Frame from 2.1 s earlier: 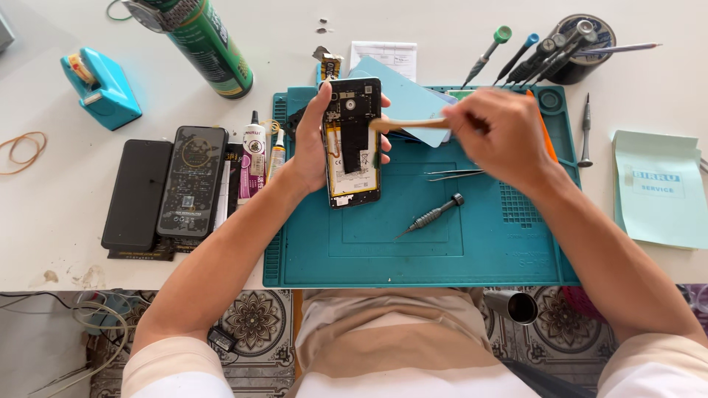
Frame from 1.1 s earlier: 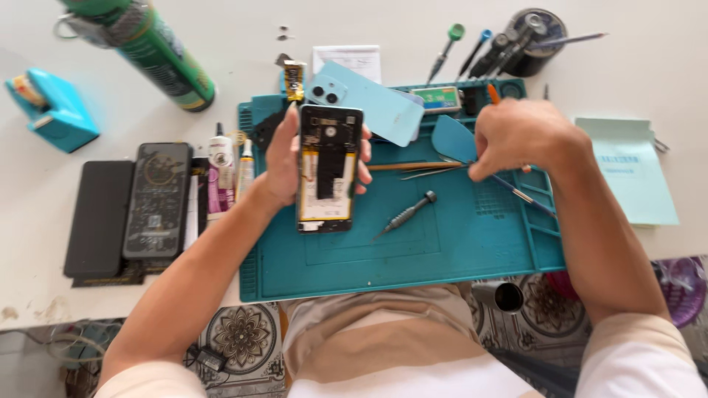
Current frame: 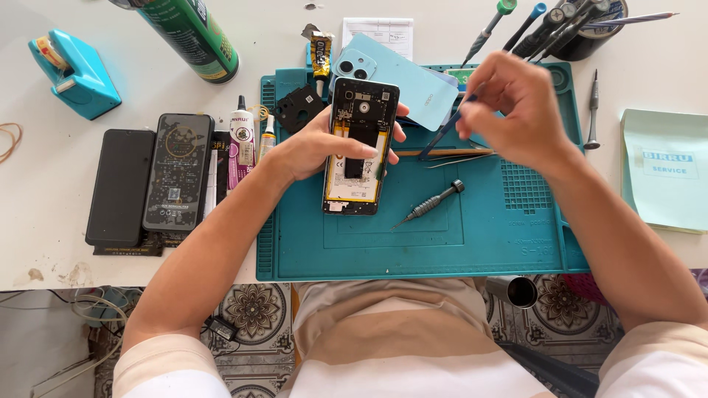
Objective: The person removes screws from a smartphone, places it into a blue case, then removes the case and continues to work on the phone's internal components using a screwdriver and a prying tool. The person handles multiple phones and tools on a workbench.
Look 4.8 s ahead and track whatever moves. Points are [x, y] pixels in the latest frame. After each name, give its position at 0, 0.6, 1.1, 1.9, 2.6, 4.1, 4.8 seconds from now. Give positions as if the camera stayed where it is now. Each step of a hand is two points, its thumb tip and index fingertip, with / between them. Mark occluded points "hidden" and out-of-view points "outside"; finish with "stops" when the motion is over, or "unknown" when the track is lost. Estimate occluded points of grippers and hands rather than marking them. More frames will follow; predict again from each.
opened smartphone with exposed battery: [360, 146] [366, 149] [364, 150] [363, 156] [369, 156] [376, 153] [370, 147]
blue pry tool: [446, 128] [476, 120] [456, 129] [421, 171] [436, 178] [434, 156] [427, 161]
left hand: [370, 156]/[400, 113] [381, 141]/[405, 115] [370, 145]/[404, 119] [342, 105]/[404, 122] [365, 122]/[408, 124] [356, 103]/[407, 107] [339, 90]/[396, 97]
right hand: [473, 105]/[472, 99] [456, 116]/[449, 124] [433, 143]/[423, 138] [419, 186]/[385, 175] [427, 191]/[393, 175] [408, 183]/[410, 159] [410, 170]/[415, 164]

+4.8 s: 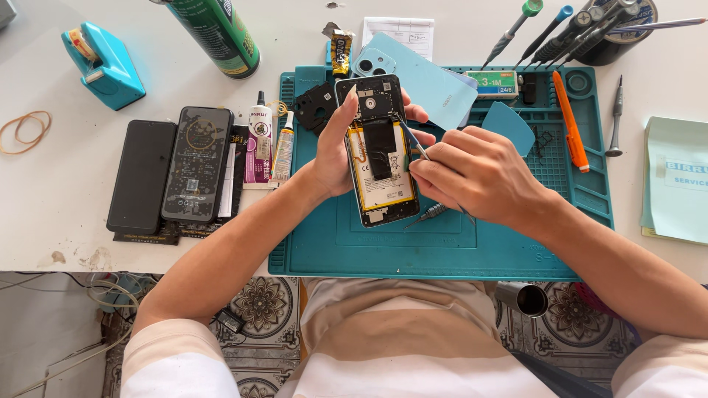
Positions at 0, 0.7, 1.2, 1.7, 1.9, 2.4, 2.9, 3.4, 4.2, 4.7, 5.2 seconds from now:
opened smartphone with exposed battery: [377, 150] [390, 149] [390, 149] [387, 146] [375, 125] [408, 184] [400, 162] [393, 141] [394, 127] [395, 128] [389, 125]
blue pry tool: [434, 167] [438, 161] [439, 169] [432, 162] [463, 139] [483, 137] [471, 123] [477, 116] [469, 127] [479, 116] [502, 107]
left hand: [349, 93]/[406, 101] [387, 99]/[416, 101] [401, 107]/[428, 123] [401, 108]/[417, 114] [402, 135]/[392, 87] [448, 201]/[434, 142] [454, 187]/[421, 116] [436, 187]/[400, 101] [400, 110]/[424, 86] [404, 111]/[436, 109] [412, 128]/[427, 105]
right hand: [417, 175]/[421, 169] [425, 177]/[427, 165] [420, 184]/[425, 168] [416, 168]/[429, 165] [436, 146]/[435, 132] [446, 132]/[440, 126] [447, 129]/[450, 122] [442, 130]/[447, 114] [437, 138]/[445, 132] [431, 144]/[463, 127] [477, 106]/[466, 91]

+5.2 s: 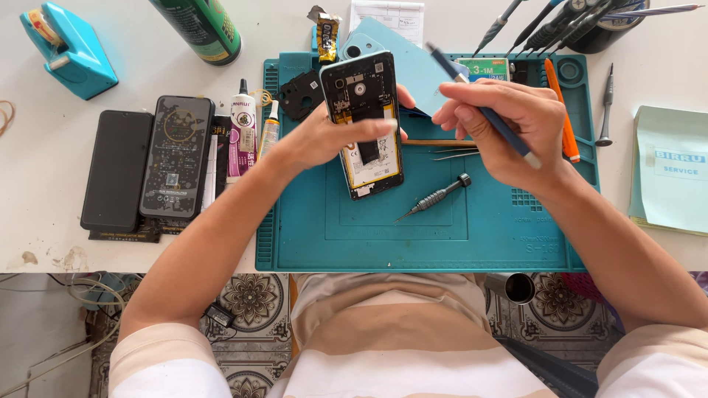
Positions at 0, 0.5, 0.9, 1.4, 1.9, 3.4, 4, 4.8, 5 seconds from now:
opened smartphone with exposed battery: [365, 125] [363, 126] [363, 135] [365, 138] [367, 138] [371, 146] [367, 162] stops
blue pry tool: [482, 106] [455, 131] [451, 128] [455, 128] [456, 127] [468, 119] [453, 130] [449, 137] [448, 137]
left hand: [389, 128]/[406, 103] [384, 151]/[402, 116] [380, 159]/[400, 124] [381, 162]/[402, 127] [381, 162]/[402, 128] [386, 160]/[404, 139] [398, 132]/[398, 155] stops
right hand: [457, 106]/[445, 89] [430, 145]/[419, 135] [428, 142]/[417, 142] [429, 142]/[417, 141] [426, 145]/[416, 144] [436, 133]/[431, 130] [420, 144]/[421, 146] [414, 155]/[415, 157] [417, 153]/[416, 154]

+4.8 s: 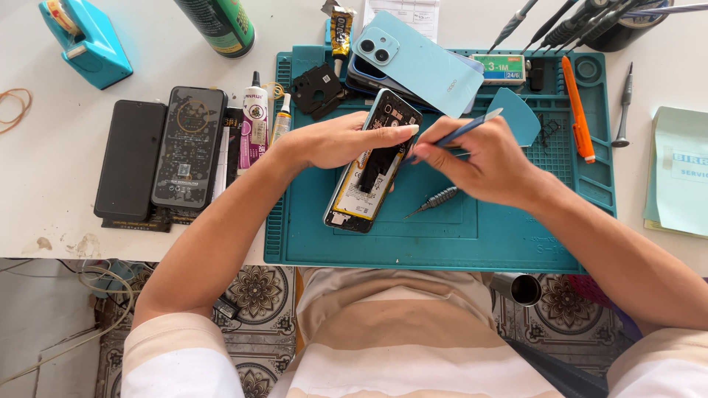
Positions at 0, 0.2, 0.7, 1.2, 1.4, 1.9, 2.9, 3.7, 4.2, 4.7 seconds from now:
left hand: [405, 132]/[401, 154] [405, 131]/[404, 151] [400, 138]/[404, 151] [393, 145]/[398, 153] stops
right hand: [418, 152]/[419, 154] [421, 151]/[421, 151] [433, 143]/[427, 140] [432, 149]/[424, 148] [434, 147]/[424, 145] [434, 149]/[424, 147] stops

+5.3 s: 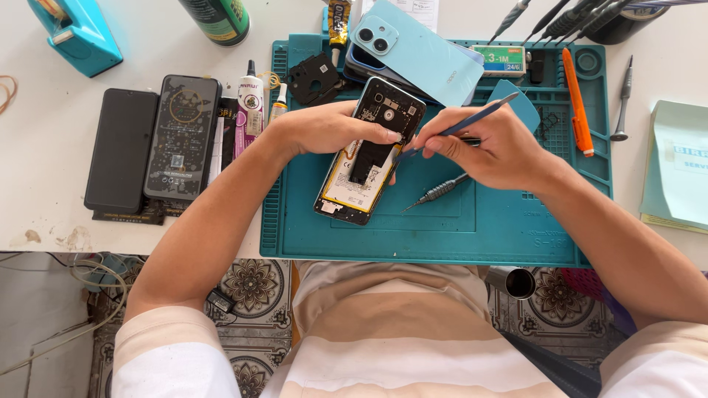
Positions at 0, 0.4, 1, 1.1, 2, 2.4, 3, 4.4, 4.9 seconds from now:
opened smartphone with exposed battery: [370, 151] [369, 150] [369, 149] [370, 149] [370, 150] [360, 165] stops
blue pry tool: [461, 125] [445, 140] [452, 133] [451, 134] [447, 137] [433, 165] [447, 163] [445, 168] [464, 137]
left hand: [391, 138]/[397, 145] [393, 137]/[399, 144] [391, 136]/[398, 144] [391, 137]/[399, 146] [392, 137]/[397, 145] [397, 140]/[387, 155] [400, 134]/[388, 155] [403, 130]/[387, 157] [396, 140]/[418, 130]
right hand: [428, 146]/[420, 144] [424, 154]/[415, 152] [426, 150]/[417, 148] [426, 152]/[417, 149] [424, 153]/[417, 149] [419, 178]/[402, 172] [423, 178]/[403, 173] [429, 182]/[402, 180] [433, 162]/[428, 165]

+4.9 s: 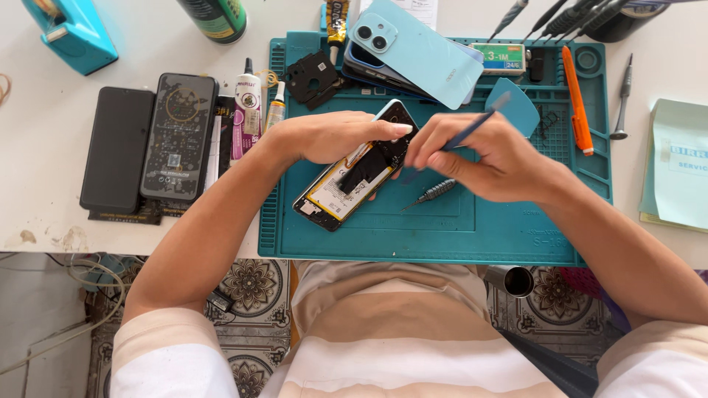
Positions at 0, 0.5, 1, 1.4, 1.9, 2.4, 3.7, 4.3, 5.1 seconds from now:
opened smartphone with exposed battery: [357, 165] [359, 164] [362, 162] [362, 163] [384, 126] stops
blue pry tool: [457, 138] [443, 134] [427, 167] [437, 169] [456, 143] [455, 147] [458, 145] [443, 152] [437, 154]
left hand: [391, 140]/[413, 130] [401, 124]/[403, 148] [398, 121]/[397, 148] [398, 121]/[399, 144] [393, 87]/[416, 111] [389, 79]/[419, 99] [389, 78]/[418, 103] [386, 76]/[417, 103] [378, 67]/[417, 104]
right hand: [426, 163]/[421, 165] [424, 158]/[419, 152] [408, 184]/[395, 176] [409, 191]/[394, 184] [433, 161]/[423, 154] [438, 169]/[424, 163] [440, 167]/[426, 162] [427, 172]/[413, 164] [415, 172]/[400, 162]

